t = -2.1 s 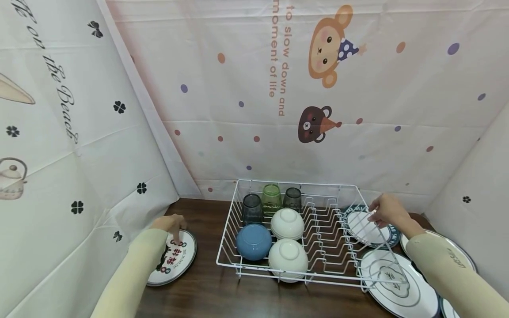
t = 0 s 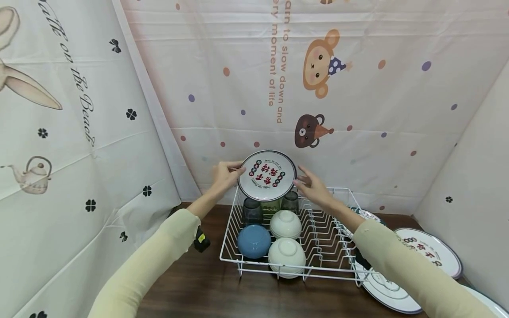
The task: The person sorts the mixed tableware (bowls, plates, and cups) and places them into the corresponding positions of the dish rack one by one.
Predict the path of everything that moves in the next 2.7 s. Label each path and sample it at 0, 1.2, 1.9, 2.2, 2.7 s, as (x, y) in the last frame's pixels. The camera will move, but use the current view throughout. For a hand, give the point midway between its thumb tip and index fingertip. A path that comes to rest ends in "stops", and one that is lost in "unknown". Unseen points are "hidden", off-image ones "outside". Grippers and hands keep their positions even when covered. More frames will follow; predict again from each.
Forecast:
small white plate with red characters: (266, 175) (316, 178) (319, 190) (316, 194) (318, 198)
right hand: (299, 174) (342, 173) (338, 178) (332, 181) (329, 183)

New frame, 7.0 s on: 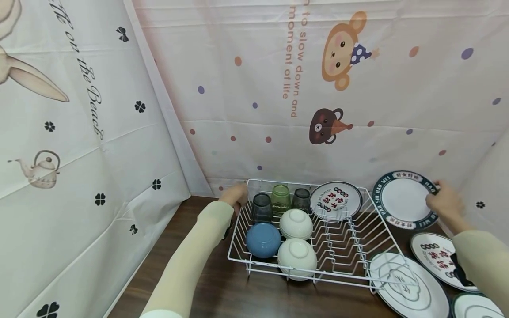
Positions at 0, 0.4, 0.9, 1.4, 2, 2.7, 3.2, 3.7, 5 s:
white plate with teal lettered rim: (406, 200) (416, 174) (374, 165) (344, 167) (325, 180) (322, 183) (326, 186) (331, 194) (335, 203)
left hand: (243, 205) (244, 202) (243, 207) (271, 173) (307, 175) (304, 177) (311, 180) (316, 186) (322, 195)
right hand: (444, 190) (455, 165) (407, 152) (371, 152) (349, 162) (365, 172) unknown

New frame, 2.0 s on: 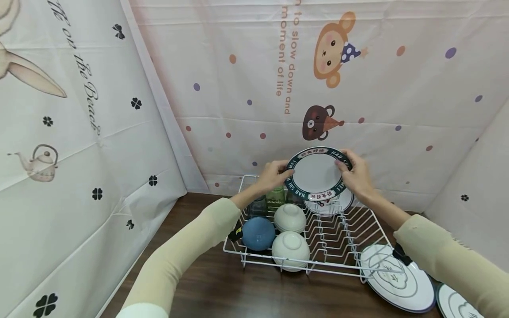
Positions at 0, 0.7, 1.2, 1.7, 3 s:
white plate with teal lettered rim: (317, 174) (314, 177) (318, 180) (323, 188) (327, 197)
left hand: (299, 169) (297, 171) (304, 174) (309, 180) (314, 189)
right hand: (339, 157) (356, 166) unknown

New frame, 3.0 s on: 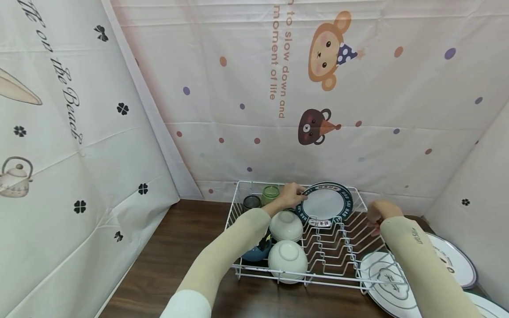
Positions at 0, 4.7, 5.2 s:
left hand: (311, 196) (234, 204) (236, 200)

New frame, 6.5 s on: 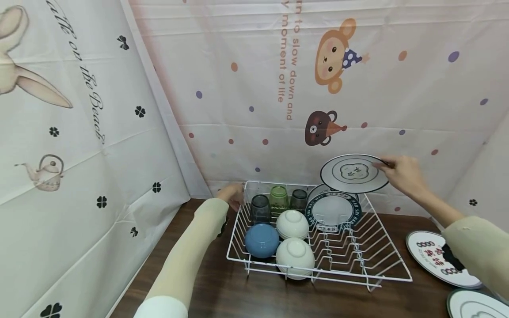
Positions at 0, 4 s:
white plate with dark floral outline: (355, 173) (335, 221)
left hand: (245, 198) (321, 213)
right hand: (380, 162) (386, 227)

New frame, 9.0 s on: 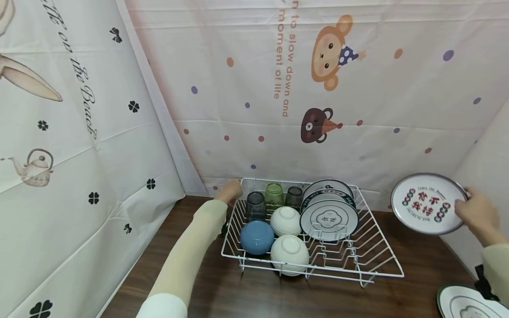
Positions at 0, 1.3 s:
larger white plate with red characters: (429, 203) (328, 179)
left hand: (239, 193) (301, 175)
right hand: (474, 194) (355, 162)

